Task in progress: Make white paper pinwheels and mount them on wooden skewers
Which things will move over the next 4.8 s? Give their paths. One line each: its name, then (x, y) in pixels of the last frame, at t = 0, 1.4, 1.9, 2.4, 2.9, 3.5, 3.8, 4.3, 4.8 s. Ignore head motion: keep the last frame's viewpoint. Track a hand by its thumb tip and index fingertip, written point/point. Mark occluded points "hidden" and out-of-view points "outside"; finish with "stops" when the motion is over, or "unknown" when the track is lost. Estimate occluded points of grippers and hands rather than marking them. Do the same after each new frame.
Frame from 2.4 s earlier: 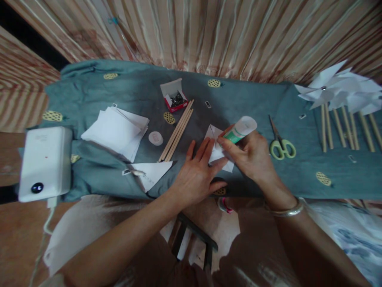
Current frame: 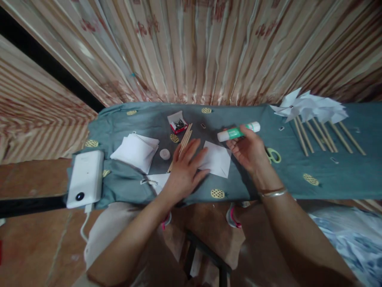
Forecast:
green and white glue stick: (239, 132) (213, 142) (213, 143) (208, 145) (203, 151) (169, 144) stops
white glue stick cap: (165, 154) (186, 152) (187, 153) (188, 153) (184, 159) (157, 152) (159, 157) stops
white slit pinwheel paper: (215, 159) (215, 159) (215, 159) (215, 159) (215, 159) (215, 159) (215, 159) (222, 160) (224, 170)
left hand: (206, 171)/(205, 151) (192, 157)/(187, 148) (192, 157)/(187, 148) (191, 159)/(187, 150) (194, 162)/(191, 152) (165, 153)/(161, 147) (173, 156)/(171, 149) (216, 176)/(217, 172) (218, 187)/(220, 185)
right hand: (238, 125)/(236, 132) (214, 143)/(211, 139) (212, 145)/(210, 142) (206, 147)/(207, 147) (200, 151)/(201, 151) (225, 146)/(222, 143) (234, 156)/(231, 153) (232, 169)/(219, 161) (228, 186)/(224, 176)

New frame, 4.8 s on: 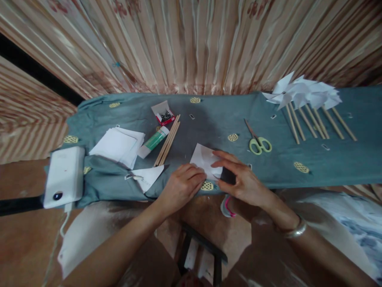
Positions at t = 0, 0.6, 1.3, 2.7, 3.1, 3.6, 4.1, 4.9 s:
left hand: (205, 180)/(207, 178) (205, 181)/(207, 178) (204, 181)/(210, 177) (205, 180)/(209, 177) (204, 181)/(209, 177) (204, 181)/(209, 178) (205, 181)/(209, 178) (193, 172)/(198, 169)
right hand: (216, 179)/(212, 169) (212, 173)/(211, 175) (211, 170)/(210, 173) (211, 170)/(207, 168) (211, 170)/(205, 166) (211, 171)/(204, 167) (213, 175)/(202, 169) (223, 167)/(214, 159)

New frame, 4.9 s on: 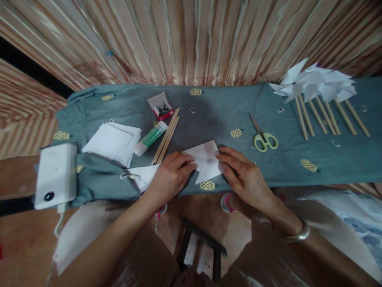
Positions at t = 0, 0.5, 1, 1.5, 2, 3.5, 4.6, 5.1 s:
white slit pinwheel paper: (205, 160) (204, 162) (206, 165) (207, 168) (206, 166) stops
left hand: (193, 170)/(198, 167) (206, 183)/(207, 176) (205, 185)/(205, 184) (205, 189)/(206, 188) (207, 192)/(211, 187) stops
right hand: (225, 166)/(216, 157) (222, 172)/(212, 166) (223, 182)/(213, 171) (216, 180)/(216, 182) (216, 174)/(214, 177) (216, 175)/(213, 173) (214, 175)/(213, 179) (214, 175)/(214, 178)

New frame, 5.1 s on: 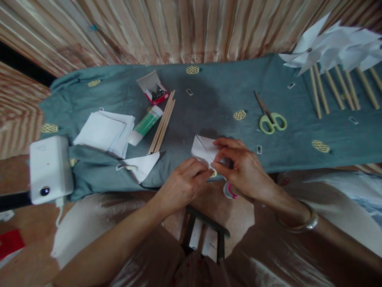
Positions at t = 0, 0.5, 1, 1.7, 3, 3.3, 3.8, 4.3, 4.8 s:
left hand: (208, 178)/(216, 174) (208, 178)/(215, 174) (208, 178)/(213, 175) (201, 172)/(207, 168) (206, 174)/(204, 173) (204, 178)/(204, 178) (205, 182)/(207, 178) (207, 183)/(211, 178) (207, 182)/(211, 177)
right hand: (215, 162)/(215, 165) (215, 162)/(213, 163) (215, 167)/(204, 166) (230, 154)/(216, 144) (224, 169)/(214, 156) (225, 173)/(218, 167) (216, 167)/(215, 169) (216, 161)/(213, 165) (215, 161)/(213, 164)

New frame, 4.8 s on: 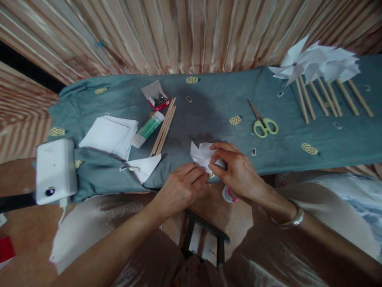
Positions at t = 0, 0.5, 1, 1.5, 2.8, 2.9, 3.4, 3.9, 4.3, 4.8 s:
left hand: (206, 182)/(209, 178) (206, 183)/(210, 179) (206, 182)/(210, 179) (206, 182)/(208, 180) (205, 176)/(205, 169) (206, 177)/(206, 171) (203, 179)/(204, 177) (204, 182)/(203, 182) (203, 182)/(204, 181) (205, 183)/(207, 181)
right hand: (213, 162)/(211, 165) (213, 163)/(210, 164) (213, 165)/(206, 163) (211, 173)/(200, 167) (222, 159)/(213, 149) (221, 160)/(212, 151) (219, 173)/(210, 165) (214, 173)/(211, 175) (212, 168)/(210, 171) (212, 167)/(210, 169)

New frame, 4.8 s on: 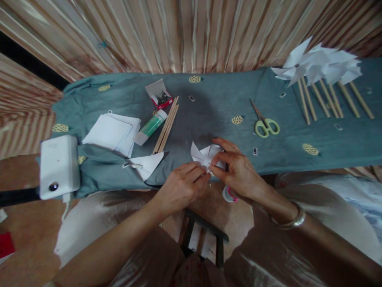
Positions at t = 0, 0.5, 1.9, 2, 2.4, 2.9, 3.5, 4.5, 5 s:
left hand: (207, 181)/(209, 179) (207, 181)/(208, 180) (207, 177)/(206, 177) (205, 176)/(205, 174) (196, 163)/(198, 161) (200, 165)/(202, 162) (201, 161)/(203, 162) (202, 157)/(201, 160) (202, 156)/(202, 161)
right hand: (214, 165)/(211, 167) (213, 166)/(211, 166) (220, 167)/(205, 166) (224, 164)/(207, 162) (233, 158)/(216, 153) (227, 162)/(217, 159) (220, 160)/(216, 161) (218, 160)/(215, 161) (218, 158)/(216, 162)

